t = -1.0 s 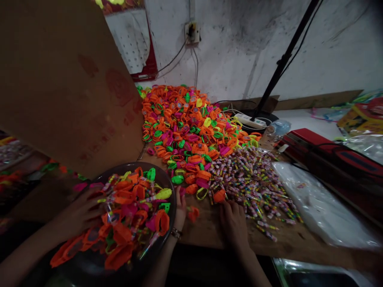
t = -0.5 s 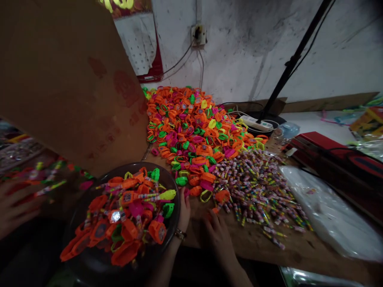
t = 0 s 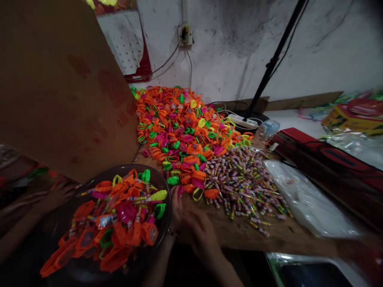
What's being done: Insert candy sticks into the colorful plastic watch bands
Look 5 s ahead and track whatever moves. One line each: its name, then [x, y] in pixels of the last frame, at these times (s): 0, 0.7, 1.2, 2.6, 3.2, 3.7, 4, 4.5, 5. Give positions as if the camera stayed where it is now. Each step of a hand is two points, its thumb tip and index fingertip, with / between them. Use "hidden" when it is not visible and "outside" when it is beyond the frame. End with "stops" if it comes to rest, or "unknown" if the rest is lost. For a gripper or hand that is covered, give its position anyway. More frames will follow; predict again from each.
pink plastic watch band: [180, 191] [188, 191] [191, 195] [192, 200] [156, 189] [143, 194] stops
green plastic watch band: [173, 180] [173, 180] [173, 180] [173, 180] [173, 180] [173, 180] [175, 180] [175, 179] [179, 188]
wrapped candy stick: hidden hidden [221, 196] [202, 201] [167, 202] [145, 208] stops
right hand: [189, 223]/[183, 211] [219, 204]/[219, 204] [219, 196]/[219, 194] [203, 203]/[200, 204] [199, 209]/[198, 199] [201, 211]/[197, 200] [218, 204]/[215, 192] [227, 205]/[226, 200] [218, 198]/[215, 194]

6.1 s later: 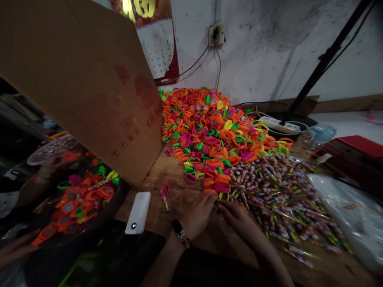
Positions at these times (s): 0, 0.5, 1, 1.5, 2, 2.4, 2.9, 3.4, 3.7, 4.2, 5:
green plastic watch band: [216, 203] [218, 205] [174, 197] [170, 191] stops
pink plastic watch band: [190, 179] [190, 179] [190, 179] [195, 178] [208, 187] [217, 192] [228, 196] [229, 196] [232, 199] [206, 186] [179, 172]
wrapped candy stick: [218, 204] [199, 205] [183, 205] [169, 206] stops
wrapped candy stick: hidden hidden hidden hidden hidden [244, 203] [235, 202] [230, 199] hidden hidden hidden
left hand: [207, 209]/[221, 198] [206, 209]/[222, 202] [169, 198]/[178, 198] [194, 181]/[194, 173] [214, 191]/[208, 183] [223, 198]/[219, 188] [222, 202]/[228, 193] [219, 201]/[227, 193] [224, 204]/[229, 198] [213, 203]/[220, 200] [189, 171]/[191, 167]
right hand: [218, 205]/[212, 208] [219, 208]/[214, 206] [237, 216]/[231, 210] [253, 222]/[245, 210] [265, 221]/[260, 221] [247, 209]/[243, 202] [233, 202]/[232, 200] [230, 201]/[228, 196] [231, 203]/[225, 199] [229, 206]/[224, 204] [269, 224]/[261, 218]

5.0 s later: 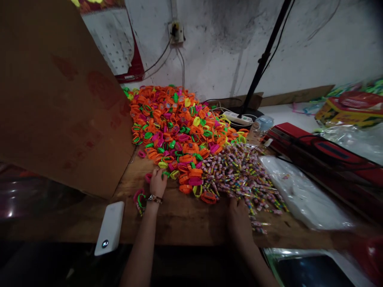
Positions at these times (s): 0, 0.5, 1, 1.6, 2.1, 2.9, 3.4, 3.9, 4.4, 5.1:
green plastic watch band: [166, 173] [172, 183] [191, 192] [194, 190] [197, 191] [196, 190] [199, 193] [195, 196] [140, 187] [140, 187]
wrapped candy stick: hidden hidden [201, 189] [203, 188] [201, 191] [202, 191] [201, 190] [173, 193] [146, 196] [146, 196]
left hand: [164, 175]/[166, 170] [172, 183]/[172, 179] [199, 204]/[199, 187] [199, 194]/[198, 185] [194, 197]/[199, 187] [197, 194]/[200, 185] [194, 198]/[201, 189] [187, 198]/[194, 190] [173, 183]/[176, 175] [187, 187]/[181, 179]
right hand: [236, 209]/[230, 205] [224, 202]/[220, 196] [200, 191]/[194, 185] [206, 193]/[202, 187] [201, 196]/[201, 192] [207, 196]/[204, 191] [200, 198]/[196, 197] [200, 200]/[197, 197] [229, 207]/[225, 198] [220, 200]/[216, 190]

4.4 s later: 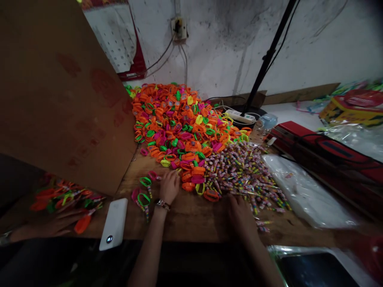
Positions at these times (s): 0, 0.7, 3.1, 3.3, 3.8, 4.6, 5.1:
orange plastic watch band: [188, 187] [185, 181] [177, 184] [177, 182] [180, 185] [185, 194] [187, 194]
left hand: [176, 181]/[178, 173] [190, 184]/[183, 176] [177, 182]/[175, 176] [177, 183]/[175, 175] [181, 188]/[181, 180] [189, 197]/[188, 187] [189, 198]/[190, 190]
right hand: [232, 204]/[228, 196] [223, 198]/[219, 188] [296, 187]/[285, 188] [252, 215]/[245, 206] [241, 212]/[236, 204] [201, 197]/[196, 198] [192, 198]/[192, 196]

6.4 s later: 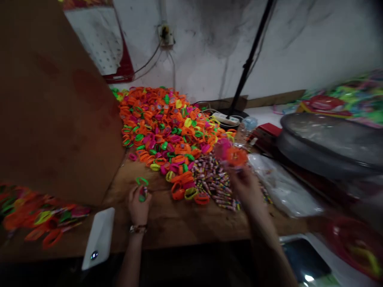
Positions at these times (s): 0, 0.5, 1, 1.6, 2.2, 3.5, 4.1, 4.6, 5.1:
dark translucent plastic bowl: [332, 140] [347, 134] [289, 189] [107, 204] [130, 167] [134, 166] stops
pink plastic watch band: [168, 187] [188, 179] [190, 165] [123, 174] stops
green plastic watch band: [142, 196] [179, 187] [174, 170] [131, 174] stops
pink plastic watch band: [223, 150] [133, 166] stops
green plastic watch band: [142, 182] [185, 168] [182, 146] [141, 172] stops
orange plastic watch band: [236, 157] [125, 166] stops
wrapped candy stick: [162, 211] [174, 205] [170, 206] [133, 184] stops
wrapped candy stick: [145, 191] [178, 180] [181, 171] [151, 171] stops
wrapped candy stick: [235, 169] [320, 137] hidden hidden hidden hidden hidden hidden hidden
left hand: [147, 193]/[143, 185] [185, 178]/[186, 171] [184, 168]/[185, 156] [68, 227]/[69, 214] [117, 181]/[121, 177] [178, 200]/[176, 195] [179, 202]/[178, 189] [171, 195]/[172, 187] [176, 201]/[173, 189]
right hand: [224, 165]/[220, 163] [310, 147]/[320, 145] [296, 245]/[269, 230] [149, 225]/[140, 225] [156, 180]/[151, 180] [208, 194]/[208, 194] [198, 195]/[194, 189] [188, 200]/[184, 197] [188, 197]/[187, 203]

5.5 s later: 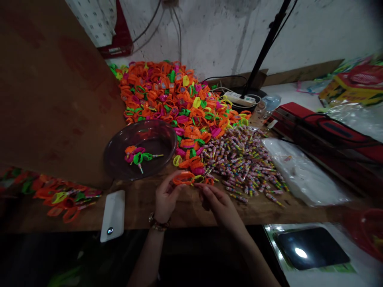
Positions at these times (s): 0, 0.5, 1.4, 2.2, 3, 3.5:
orange plastic watch band: [184, 179] [190, 183] [136, 164] stops
orange plastic watch band: hidden [181, 175] [181, 175] [194, 187] stops
wrapped candy stick: [198, 184] [199, 188] [141, 168] stops
wrapped candy stick: hidden hidden hidden [207, 183] [203, 182] [198, 184]
left hand: [185, 185]/[182, 173] [187, 189]/[187, 179] [171, 171]/[170, 164] [199, 189]/[200, 178] [201, 187]/[200, 177] [192, 192]/[199, 181]
right hand: [202, 187]/[195, 191] [199, 187]/[195, 199] [239, 197]/[231, 193] [208, 184]/[204, 180] [210, 185]/[214, 183] [198, 187]/[197, 185]

